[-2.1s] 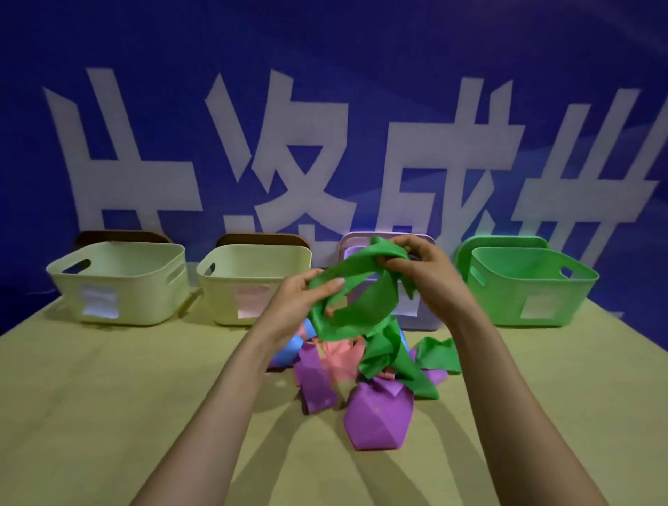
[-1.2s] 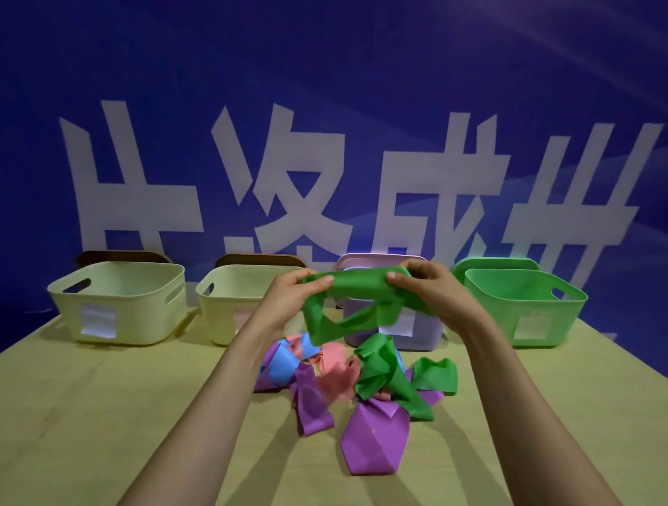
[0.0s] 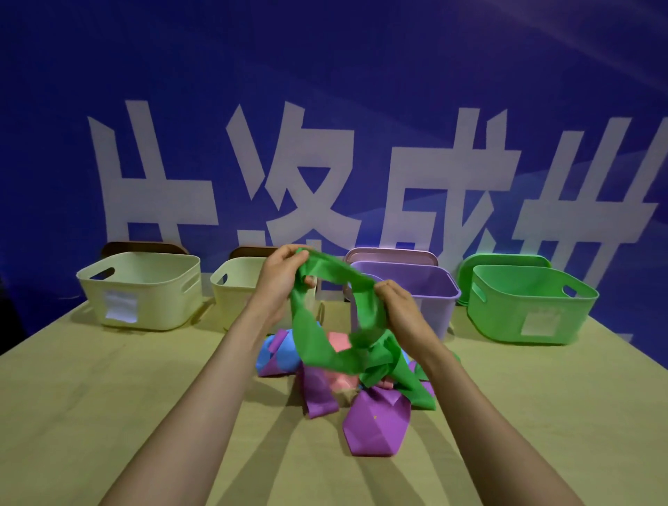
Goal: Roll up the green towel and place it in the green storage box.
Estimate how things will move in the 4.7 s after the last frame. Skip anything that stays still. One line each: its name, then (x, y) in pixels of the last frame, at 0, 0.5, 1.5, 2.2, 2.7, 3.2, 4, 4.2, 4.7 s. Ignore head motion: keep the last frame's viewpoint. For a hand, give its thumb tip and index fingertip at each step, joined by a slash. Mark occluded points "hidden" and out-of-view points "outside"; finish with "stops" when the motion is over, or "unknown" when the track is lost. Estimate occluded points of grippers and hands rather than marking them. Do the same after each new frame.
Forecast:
green towel band: (334, 313) (346, 320) (355, 307) (353, 339) (362, 316) (356, 248) (354, 281) (345, 375) (340, 441)
left hand: (305, 253)/(312, 253) (296, 281)/(297, 281) (296, 284)/(294, 287) (360, 304)/(354, 277) (358, 261)/(357, 260) (369, 256)/(376, 259) (352, 275)/(361, 266) (349, 324)/(358, 315) (346, 347)/(347, 339)
right hand: (374, 288)/(369, 295) (403, 313)/(390, 265) (416, 296)/(424, 298) (363, 297)/(367, 294) (370, 256)/(369, 256) (368, 186)/(364, 187) (363, 207)/(359, 207) (357, 259)/(356, 259) (355, 345)/(351, 346)

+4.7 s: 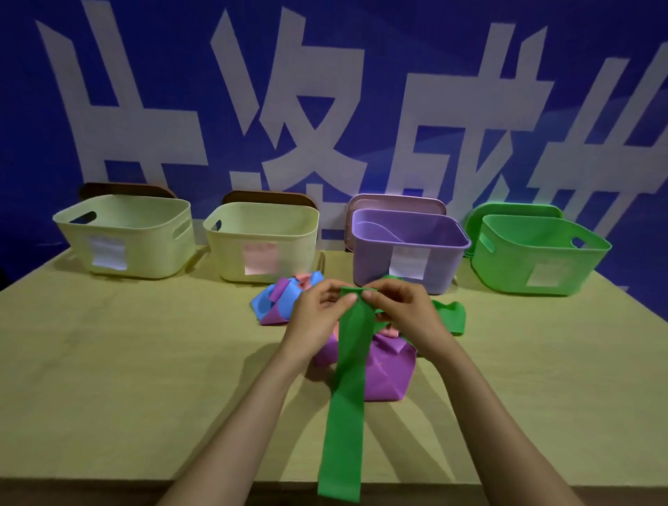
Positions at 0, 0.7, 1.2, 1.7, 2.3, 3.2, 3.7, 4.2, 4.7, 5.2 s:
green towel band: (349, 388) (353, 391) (356, 394) (354, 393) (357, 387) (355, 387) (358, 382) (354, 375) (358, 370) (362, 367)
left hand: (354, 296)/(356, 288) (360, 298)/(366, 295) (365, 313)/(369, 297) (362, 306)/(360, 298) (359, 314)/(361, 305) (361, 309)/(361, 297) (363, 319)/(365, 307) (363, 310)/(364, 300) (366, 325)/(369, 310) (367, 317)/(370, 306)
right hand: (365, 294)/(360, 295) (377, 295)/(366, 300) (376, 312)/(374, 306) (370, 310)/(370, 302) (369, 303)/(365, 296) (369, 304)/(362, 307) (373, 317)/(372, 302) (372, 304)/(365, 308) (376, 314)/(372, 302) (374, 317)/(370, 299)

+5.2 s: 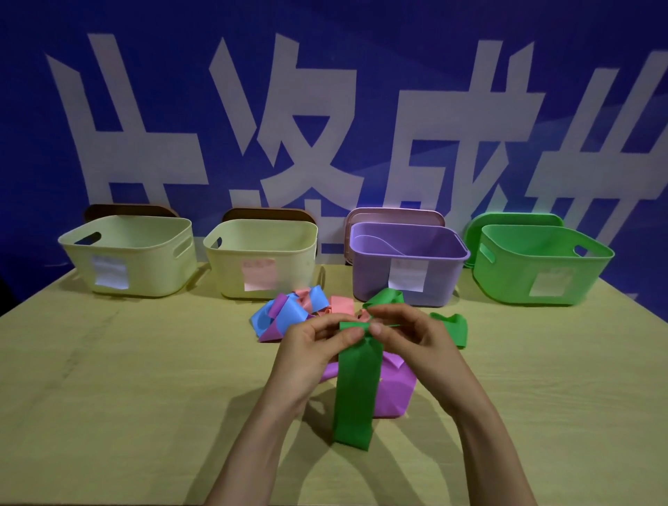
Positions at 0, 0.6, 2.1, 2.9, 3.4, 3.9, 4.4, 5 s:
green towel band: (357, 384) (361, 378) (362, 365) (369, 370) (366, 368) (360, 361) (370, 352) (364, 347)
left hand: (361, 332)/(364, 321) (368, 345)/(368, 338) (363, 342)/(365, 334) (366, 339)/(371, 326) (357, 329)/(373, 331) (358, 340)/(364, 329) (365, 351)/(365, 345) (365, 343)/(362, 328)
right hand: (368, 332)/(365, 314) (372, 332)/(372, 317) (375, 328)/(368, 313) (377, 334)/(372, 332) (373, 347)/(374, 325) (369, 337)/(366, 336) (382, 332)/(379, 325) (373, 343)/(372, 321)

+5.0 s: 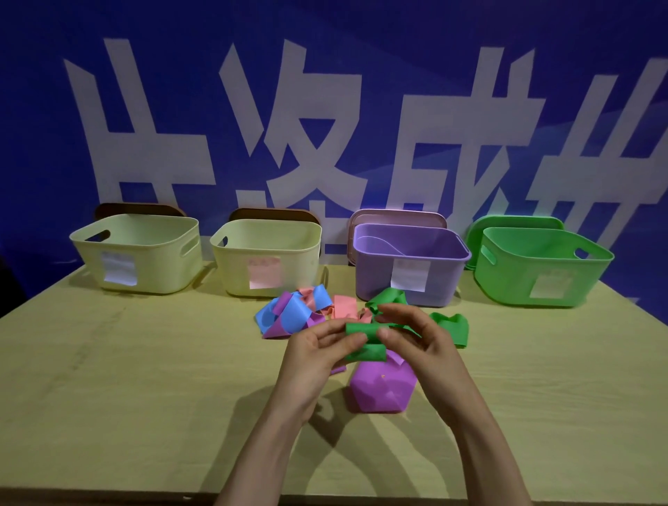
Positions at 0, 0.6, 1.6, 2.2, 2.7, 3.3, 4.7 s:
green towel band: (367, 340) (371, 332) (361, 297) (471, 180) (532, 194) (505, 269) hidden
left hand: (368, 336)/(366, 322) (361, 322)/(368, 311) (360, 307)/(362, 293) (462, 188)/(462, 185) (525, 205)/(530, 203) (510, 244)/(493, 259) (452, 197)/(461, 197)
right hand: (376, 337)/(375, 316) (375, 336)/(377, 324) (367, 303)/(375, 288) (478, 177)/(482, 164) (531, 193)/(537, 189) (500, 271)/(507, 270) (485, 188)/(480, 187)

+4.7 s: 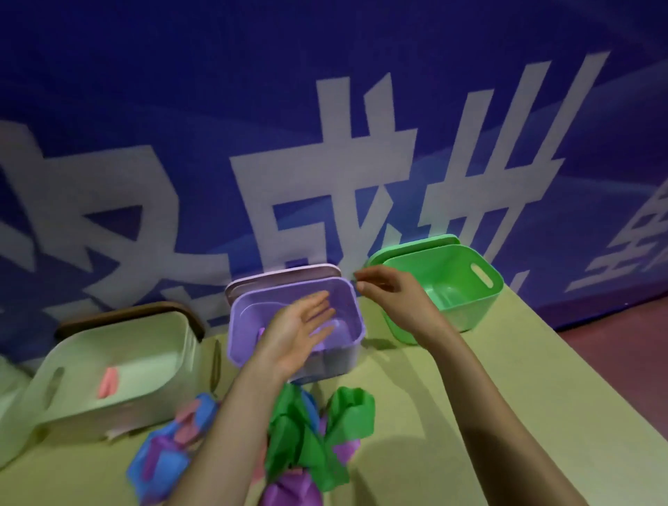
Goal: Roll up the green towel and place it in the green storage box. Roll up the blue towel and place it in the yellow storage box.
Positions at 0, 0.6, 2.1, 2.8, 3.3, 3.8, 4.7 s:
blue towel band: (311, 409) hidden (254, 437) (242, 456) (182, 499) (203, 453) (213, 479)
pink towel band: hidden (231, 453) (223, 439) (224, 444) (236, 428) (230, 492) (259, 473)
crumpled green towel band: (297, 440) (277, 429) outside outside stops
left hand: (320, 300)/(332, 293) (227, 470)/(224, 451) (225, 469)/(212, 427) (187, 469)/(189, 469) (209, 481)/(197, 455) (198, 460)/(198, 449) (218, 459)/(227, 453)
right hand: (356, 286)/(352, 279) (276, 455)/(286, 410) (212, 410)/(198, 410) (254, 403)/(240, 422) (285, 403)/(281, 414) (229, 479)/(204, 441) (245, 426)/(230, 433)

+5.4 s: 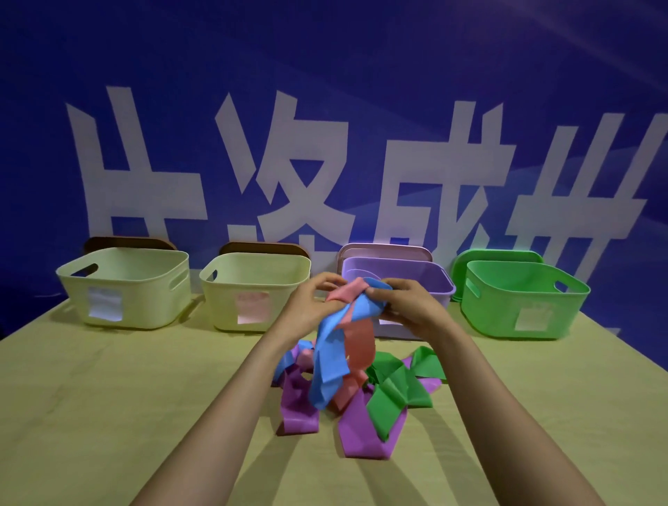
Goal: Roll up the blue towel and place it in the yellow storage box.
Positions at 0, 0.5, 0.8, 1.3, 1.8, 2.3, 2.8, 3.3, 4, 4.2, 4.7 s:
blue towel band: (334, 344) (326, 317) (340, 337) (364, 333) (362, 326) (373, 345) (366, 280) (364, 271) (349, 291) (350, 297) (359, 268)
pink towel band: (357, 329) (347, 307) (346, 304) (364, 328) (374, 317) (343, 293) (344, 351) (338, 376) stops
left hand: (344, 303)/(347, 283) (321, 269)/(328, 269) (309, 284)/(321, 287) (372, 310)/(365, 295) (349, 321)/(345, 314) (297, 261)/(309, 253) (329, 320)/(340, 324) (359, 290)/(359, 283) (339, 257)/(341, 258) (355, 277)/(347, 277) (313, 302)/(316, 298)
right hand: (366, 293)/(363, 290) (381, 280)/(373, 280) (391, 277)/(385, 278) (375, 263)/(372, 266) (381, 256)/(374, 261) (393, 298)/(382, 302) (397, 252)/(384, 244) (372, 235)/(385, 210) (387, 236)/(385, 246) (387, 254)/(385, 257) (402, 237)/(411, 231)

